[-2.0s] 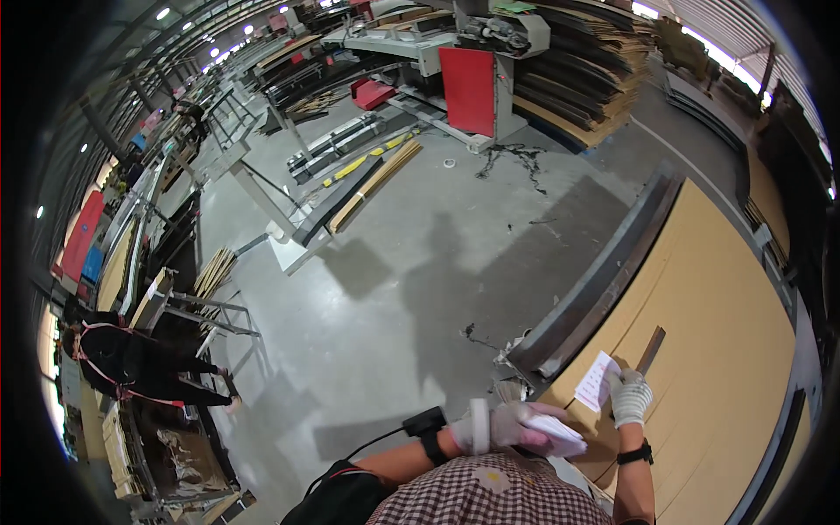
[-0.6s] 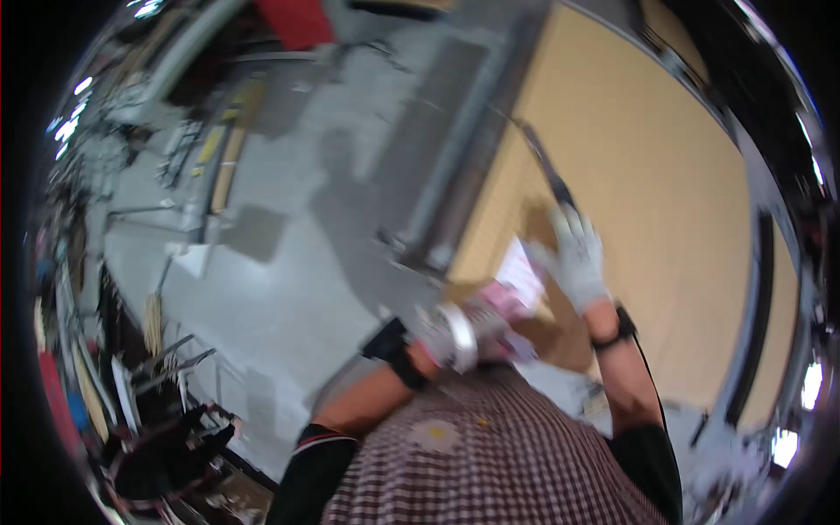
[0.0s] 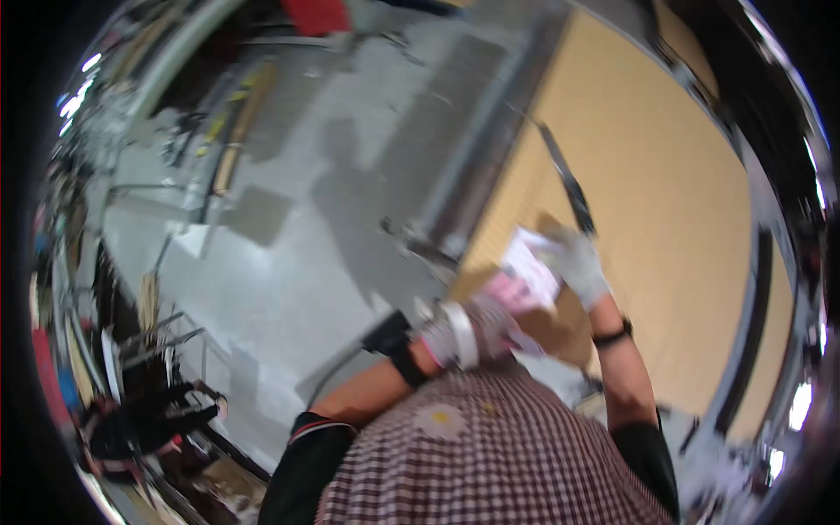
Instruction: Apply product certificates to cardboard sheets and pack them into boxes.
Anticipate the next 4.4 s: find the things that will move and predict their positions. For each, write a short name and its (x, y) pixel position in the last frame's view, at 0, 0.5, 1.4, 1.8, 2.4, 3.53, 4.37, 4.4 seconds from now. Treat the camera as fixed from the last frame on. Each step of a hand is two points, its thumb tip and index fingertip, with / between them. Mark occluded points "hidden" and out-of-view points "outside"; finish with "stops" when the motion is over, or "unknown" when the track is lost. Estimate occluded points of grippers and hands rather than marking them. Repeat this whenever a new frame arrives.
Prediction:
black-handled knife: (567, 181) (567, 181) (480, 157) (464, 195) (486, 187) hidden hidden hidden
thick stack of certificates: (524, 341) (518, 340) (394, 284) (404, 264) (514, 283) (601, 301) (597, 288) (601, 290)
white certificate with red print: (525, 272) (528, 260) (538, 259) stops
white certificate with red print: (539, 252) (563, 273) (572, 261) stops
white tape roll: (461, 335) (447, 334) (361, 354) (365, 331) (448, 330) (545, 336) (549, 332) (552, 334)
left hand: (519, 347)/(534, 325) (507, 347)/(519, 330) (373, 290)/(395, 267) (395, 265)/(405, 244) (503, 268)/(515, 257) (606, 293)/(606, 278) (600, 279)/(600, 275) (603, 281)/(604, 276)
right hand: (538, 254)/(548, 236) (562, 257)/(573, 246) (478, 160)/(482, 148) (460, 184)/(473, 189) (562, 303)/(551, 308) (641, 357)/(642, 360) (644, 343)/(635, 348) (645, 345)/(636, 348)

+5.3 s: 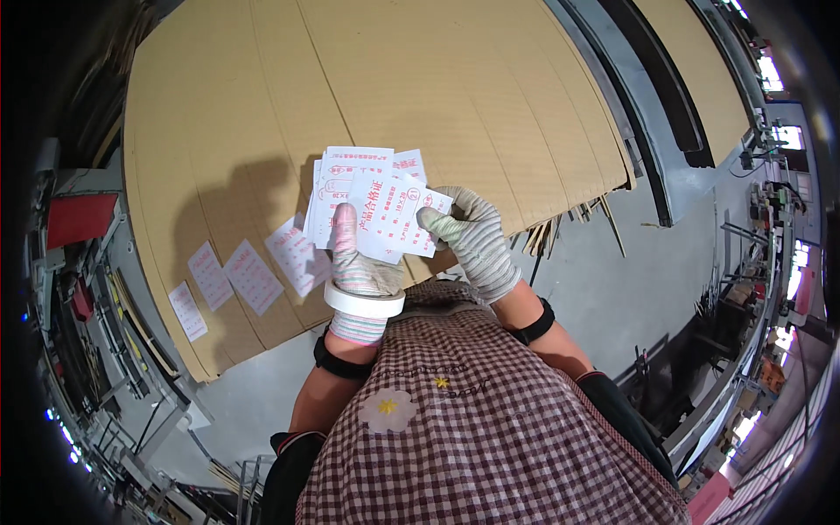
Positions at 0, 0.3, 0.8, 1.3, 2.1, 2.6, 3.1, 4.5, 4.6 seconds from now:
thick stack of certificates: (367, 203) (349, 215) (421, 198) (407, 194) (453, 179) (502, 163) (520, 143) (583, 284) (574, 288)
white certificate with red print: hidden hidden hidden hidden (502, 173) (518, 168) (518, 168) (531, 132) (532, 133)
white certificate with red print: hidden hidden hidden hidden hidden (576, 141) (617, 127) (600, 130) (600, 130)
white tape roll: (364, 301) (368, 310) (402, 296) (354, 283) (466, 274) (503, 248) (528, 230) (505, 204) (505, 206)
left hand: (342, 207)/(364, 183) (330, 220)/(344, 201) (400, 196)/(426, 177) (383, 196)/(391, 167) (427, 186)/(437, 155) (489, 159)/(488, 145) (517, 140)/(513, 130) (559, 213)/(561, 159) (562, 214)/(563, 157)
right hand: (425, 211)/(428, 209) (493, 172)/(479, 180) (510, 181)/(486, 190) (522, 205)/(511, 209) (538, 155)/(537, 144) (575, 145)/(575, 136) (612, 127)/(611, 124) (591, 298)/(593, 277) (582, 299)/(585, 279)

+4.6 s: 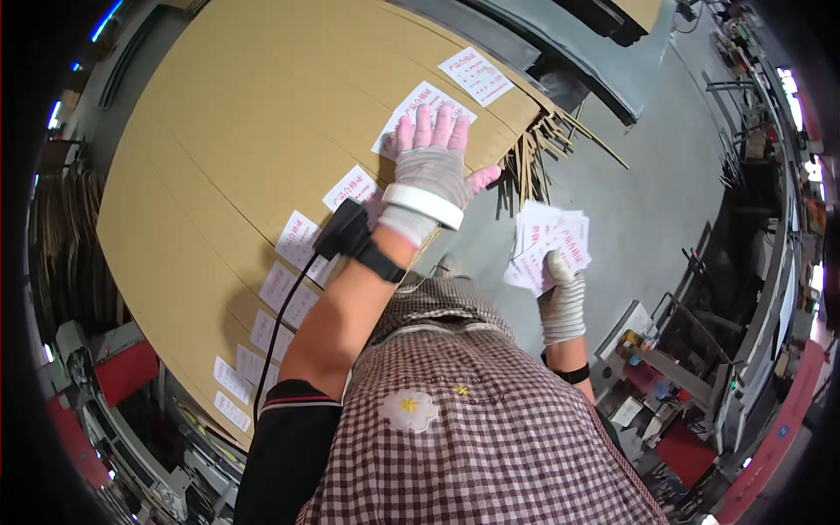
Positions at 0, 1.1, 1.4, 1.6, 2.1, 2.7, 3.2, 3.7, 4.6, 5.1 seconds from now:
thick stack of certificates: (549, 244) (422, 336) (449, 323) (459, 321) (457, 318) (434, 274) hidden hidden hidden hidden
small stack of certificates: hidden hidden hidden hidden hidden hidden (364, 219) (474, 272) (389, 508) (293, 480)
white tape roll: (423, 205) (377, 375) (411, 339) (424, 312) (367, 238) (369, 256) (359, 250) (438, 310) (354, 489) (292, 503)
left hand: (485, 181)/(456, 125) (419, 346)/(413, 327) (446, 320)/(449, 313) (459, 312)/(459, 310) (398, 233)/(376, 211) (382, 247)/(380, 227) (367, 228)/(357, 219) (458, 291)/(463, 280) (386, 499)/(409, 475) (284, 494)/(284, 469)
right hand: (558, 253)/(560, 227) (426, 341)/(421, 328) (457, 329)/(451, 317) (464, 320)/(461, 318) (462, 316)/(460, 317) (441, 274)/(442, 275) (395, 241)/(400, 238) (478, 284)/(477, 280) (402, 524)/(396, 485) (302, 488)/(300, 476)

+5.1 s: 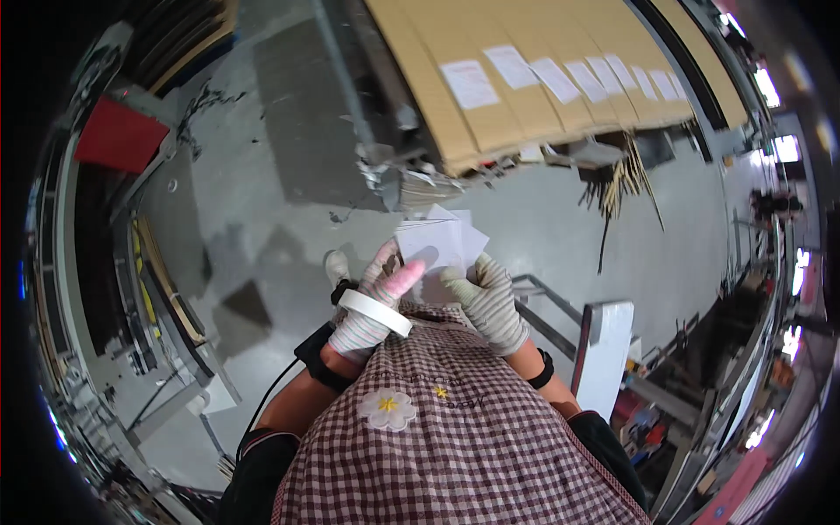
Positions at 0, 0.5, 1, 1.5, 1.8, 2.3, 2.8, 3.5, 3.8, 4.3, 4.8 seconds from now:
small stack of certificates: (438, 249) (210, 183) (207, 113) (285, 98) (426, 81) hidden hidden hidden hidden hidden hidden
white tape roll: (375, 312) (202, 232) (185, 136) (251, 115) (229, 176) (212, 227) (209, 193) (195, 198) (281, 185) (376, 142) (337, 157)
left hand: (416, 262)/(421, 232) (195, 187)/(241, 165) (189, 112)/(233, 100) (272, 96)/(284, 91) (246, 159)/(251, 167) (224, 209)/(227, 221) (227, 170)/(220, 169) (209, 161)/(210, 154) (330, 168)/(333, 136) (406, 138)/(382, 107) (356, 114)/(374, 126)
right hand: (439, 275)/(438, 258) (214, 209)/(225, 172) (225, 89)/(238, 93) (295, 103)/(297, 105) (414, 96)/(420, 97) (453, 114)/(467, 110) (312, 115)/(322, 110) (300, 135)/(308, 127) (408, 199)/(414, 190) (528, 329)/(534, 321) (631, 241)/(631, 237)

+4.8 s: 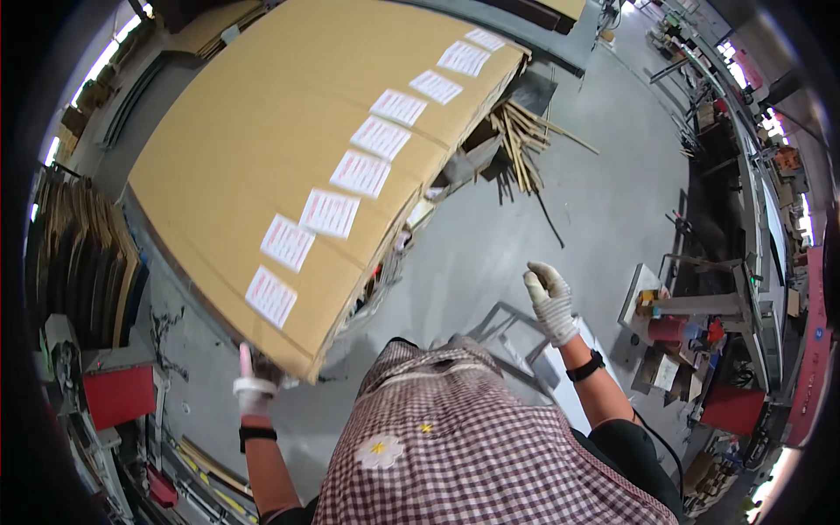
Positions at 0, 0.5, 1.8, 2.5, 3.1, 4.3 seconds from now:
white tape roll: (255, 387) (257, 400) (241, 377) (403, 414) (413, 389) (333, 418)
white-topped metal stool: (577, 381) hidden hidden (577, 394) (491, 386) (457, 376)
left hand: (239, 350)/(261, 339) (229, 361)/(252, 348) (228, 328)/(253, 321) (421, 380)/(424, 369) (422, 362)/(415, 361) (319, 436)/(319, 413)
right hand: (526, 275)/(527, 265) (519, 78)/(531, 73) (592, 121)/(590, 121) (559, 325)/(561, 335) (547, 385)/(558, 377) (359, 405)/(354, 393)

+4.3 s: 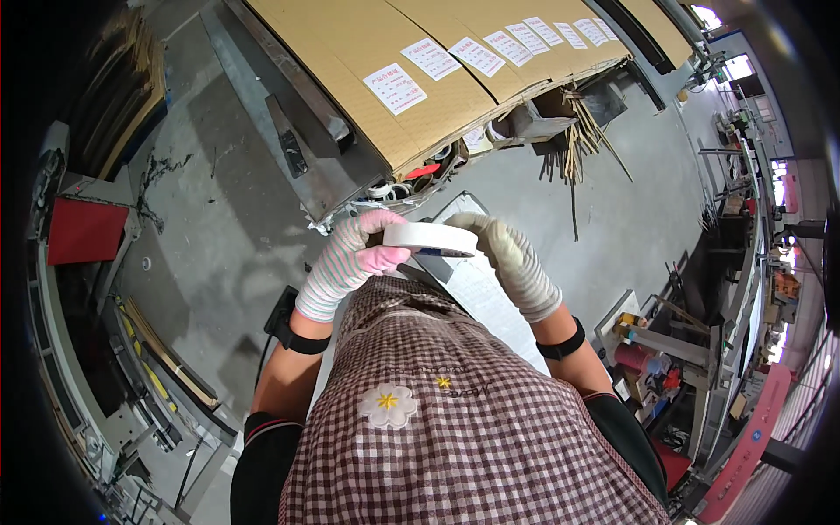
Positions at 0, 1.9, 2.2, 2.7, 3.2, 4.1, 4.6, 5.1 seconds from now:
white certificate with red print: (395, 88) (395, 88) (395, 88) (395, 88) (395, 88) (395, 88) (397, 89) (428, 147)
white tape roll: (430, 239) (573, 258) (570, 256) (565, 254) (560, 251) (484, 163) (485, 175) (486, 185)
narrow bundle of cardboard strips: (328, 76) (328, 76) (339, 82) (307, 100) (298, 89) stops
wide bundle of cardboard strips: (361, 55) (361, 55) (361, 55) (361, 55) (361, 55) (361, 55) (378, 63) (394, 113)
left hand: (405, 254)/(410, 232) (392, 217)/(380, 212) (382, 126)/(360, 142) (344, 145)/(332, 155) (351, 185)/(341, 196) (335, 135)/(356, 154) (398, 104)/(380, 112) (437, 159)/(420, 157)
right hand: (487, 223)/(458, 224) (550, 260)/(555, 255) (462, 158)/(428, 167) (404, 177)/(385, 182) (542, 260)/(550, 247) (502, 143)/(481, 156) (474, 120)/(446, 137) (481, 189)/(478, 182)

